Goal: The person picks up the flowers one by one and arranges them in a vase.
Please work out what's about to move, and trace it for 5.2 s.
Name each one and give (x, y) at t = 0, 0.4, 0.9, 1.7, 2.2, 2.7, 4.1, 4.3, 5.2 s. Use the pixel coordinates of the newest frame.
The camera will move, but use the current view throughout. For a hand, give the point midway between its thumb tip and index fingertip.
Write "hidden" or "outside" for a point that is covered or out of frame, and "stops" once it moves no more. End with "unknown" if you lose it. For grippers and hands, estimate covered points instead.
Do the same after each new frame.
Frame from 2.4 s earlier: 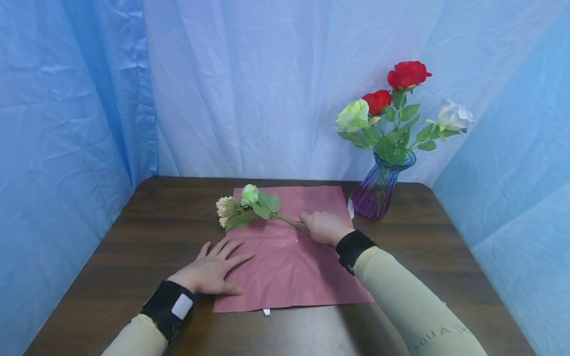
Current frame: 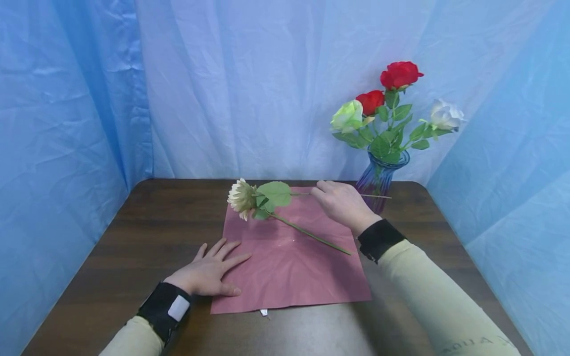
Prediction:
cream sunflower: (252, 197) (249, 188) (254, 186) (291, 126) (300, 117) (320, 117) (363, 113) (363, 113) (368, 126)
right hand: (317, 193) (323, 180) (328, 168) (343, 147) (346, 139) (356, 140) (369, 151) (369, 146) (376, 160)

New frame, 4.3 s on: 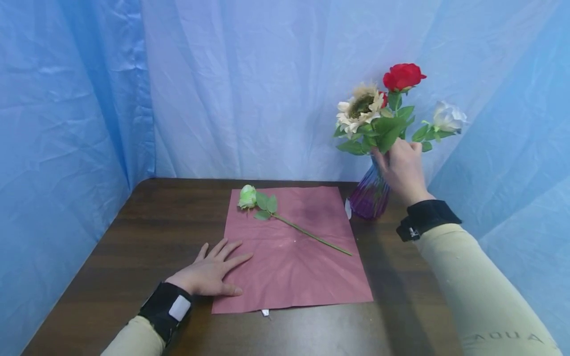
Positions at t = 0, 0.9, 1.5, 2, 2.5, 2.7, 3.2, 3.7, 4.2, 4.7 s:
cream sunflower: (366, 114) (371, 127) (375, 127) (385, 125) stops
right hand: (372, 148) (379, 161) (382, 165) (382, 155) (334, 170) (318, 179) (300, 198) (298, 209) (295, 218) (295, 222)

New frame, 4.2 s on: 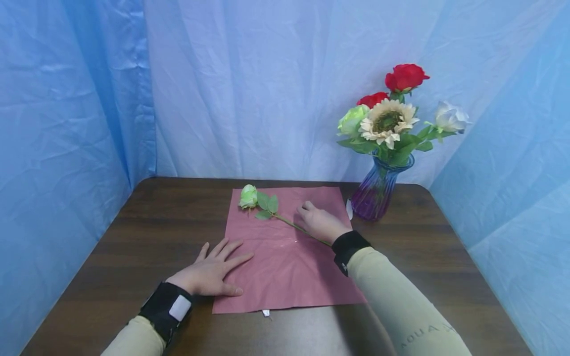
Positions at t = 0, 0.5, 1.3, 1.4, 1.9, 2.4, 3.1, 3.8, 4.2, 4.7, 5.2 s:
light green rose: (260, 203) (260, 203) (259, 203) (259, 203) (259, 204) (256, 210) (252, 226) (254, 229) (256, 229) (263, 231) (278, 231)
right hand: (296, 218) (296, 222) (293, 226) (293, 226) (294, 227) (295, 228) (286, 230) (285, 223) (294, 217) (308, 211) (325, 205)

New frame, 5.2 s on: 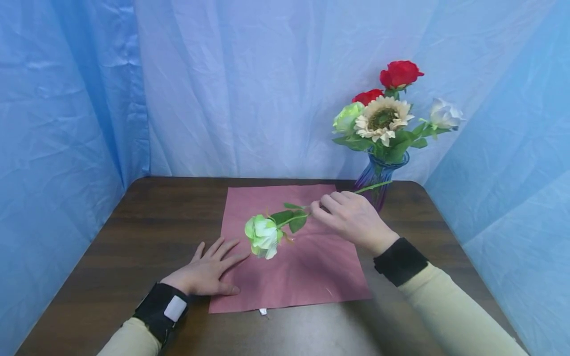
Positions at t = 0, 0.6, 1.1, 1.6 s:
light green rose: (273, 230) (297, 224) (329, 230) hidden
right hand: (321, 203) (341, 193) (359, 191) unknown

